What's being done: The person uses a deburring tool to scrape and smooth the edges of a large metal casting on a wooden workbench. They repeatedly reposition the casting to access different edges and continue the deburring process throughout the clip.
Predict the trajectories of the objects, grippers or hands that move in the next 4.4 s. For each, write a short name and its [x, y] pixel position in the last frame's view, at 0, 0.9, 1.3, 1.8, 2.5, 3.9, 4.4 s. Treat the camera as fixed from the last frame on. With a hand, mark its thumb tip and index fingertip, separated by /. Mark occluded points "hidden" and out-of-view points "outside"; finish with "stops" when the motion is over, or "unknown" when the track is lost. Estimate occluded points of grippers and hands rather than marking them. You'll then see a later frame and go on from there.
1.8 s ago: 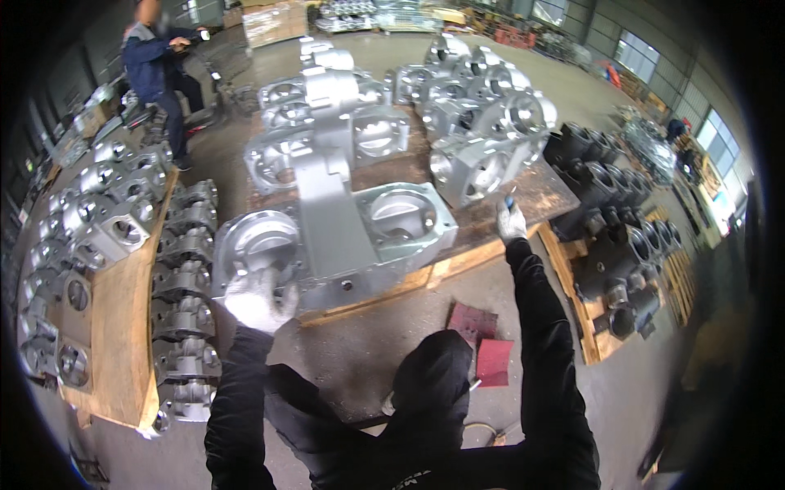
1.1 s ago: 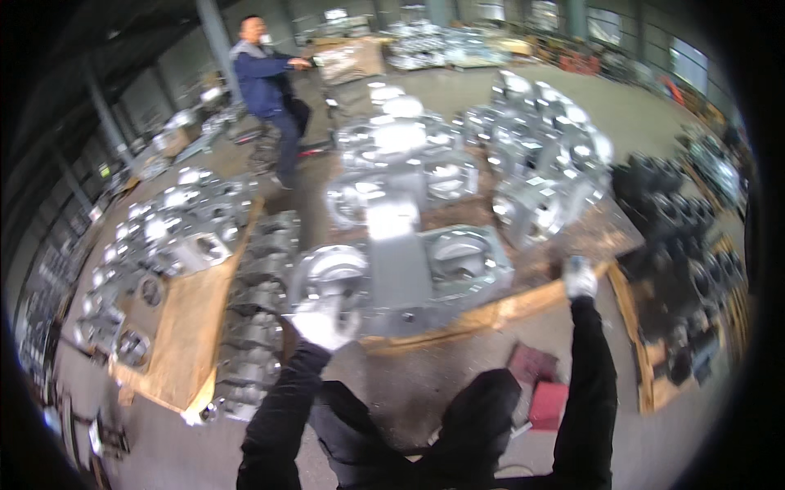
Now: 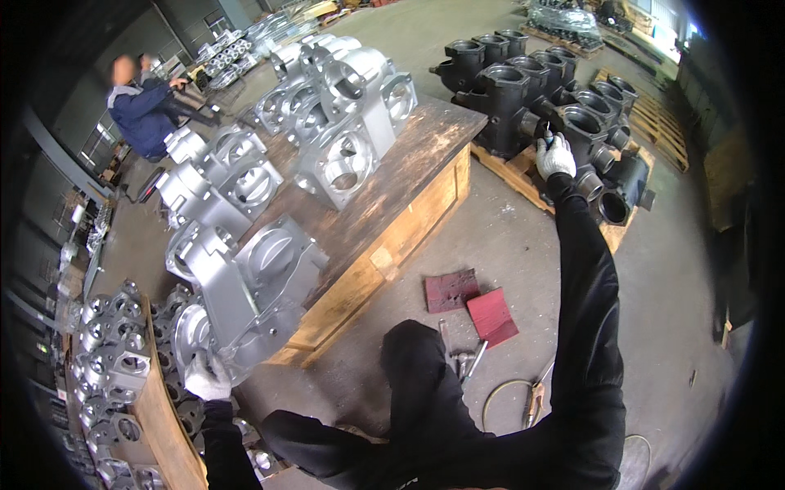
blue-handled deburring tool: [547, 136] hidden hidden hidden [638, 79] [238, 395] [277, 202]

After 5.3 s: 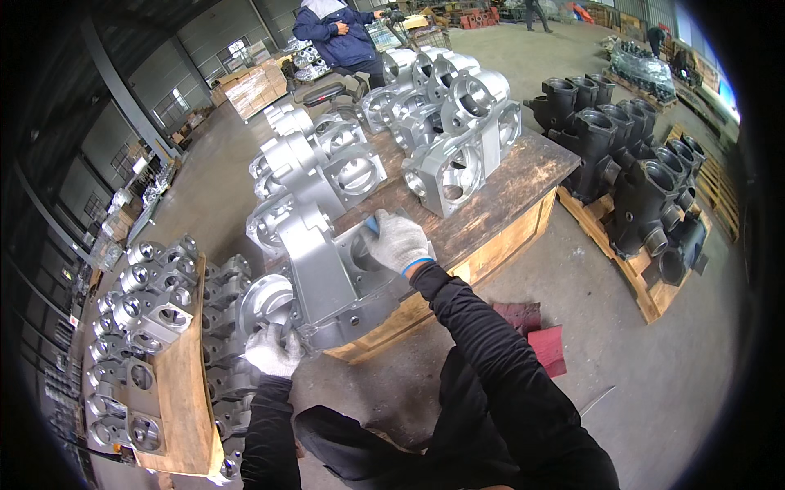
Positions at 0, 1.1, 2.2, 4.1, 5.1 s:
blue-handled deburring tool: [373, 225] [445, 142] [336, 77] hidden [405, 217]
right hand: [365, 229]/[379, 222] [428, 140]/[445, 127] [344, 85]/[351, 62] [685, 161]/[681, 145] [387, 219]/[391, 217]

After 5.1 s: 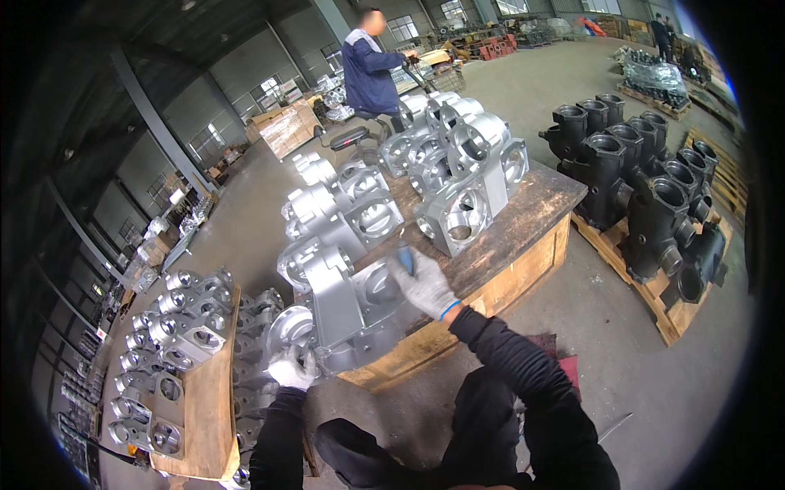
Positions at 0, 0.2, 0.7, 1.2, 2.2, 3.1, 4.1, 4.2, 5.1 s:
blue-handled deburring tool: [406, 258] [392, 269] [391, 273] [423, 248] [424, 231] [418, 284] [365, 366] [359, 371] [376, 375]
left hand: [310, 351]/[299, 354] [310, 353]/[299, 356] [312, 354]/[301, 350] [328, 351]/[311, 350] [331, 350]/[312, 351] [310, 353]/[303, 341] [266, 345]/[262, 338] [274, 352]/[263, 342] [291, 342]/[286, 336]
right hand: [388, 261]/[395, 258] [376, 271]/[387, 266] [376, 280]/[397, 265] [411, 249]/[412, 255] [417, 243]/[421, 228] [402, 295]/[408, 285] [358, 371]/[362, 358] [351, 377]/[358, 364] [367, 379]/[376, 368]

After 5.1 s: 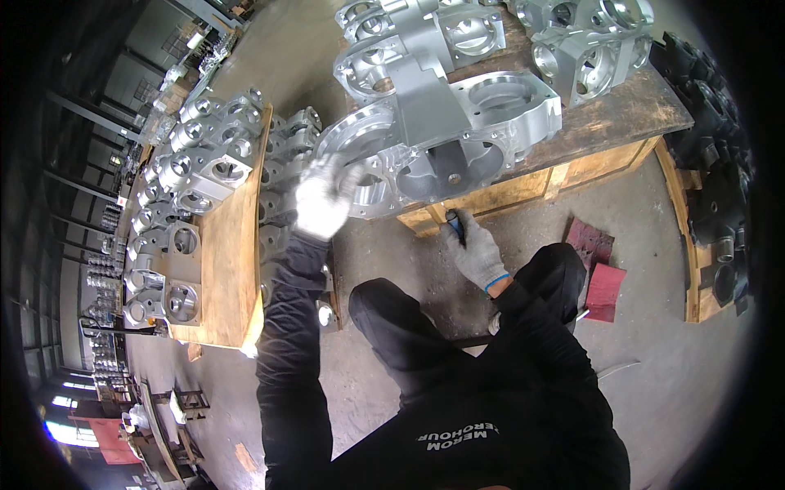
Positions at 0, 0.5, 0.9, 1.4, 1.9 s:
large silver metal casting: [433, 125] [442, 120] [448, 128] [455, 127] [458, 124]
blue-handled deburring tool: [455, 224] [443, 227] [410, 225] [407, 228] [387, 218]
left hand: [356, 167]/[346, 158] [329, 152]/[325, 157] [345, 159]/[346, 159] [350, 164]/[345, 162] [352, 158]/[347, 156]
right hand: [444, 228]/[454, 215] [429, 232]/[440, 220] [396, 223]/[403, 222] [394, 223]/[397, 233] [380, 201]/[382, 216]

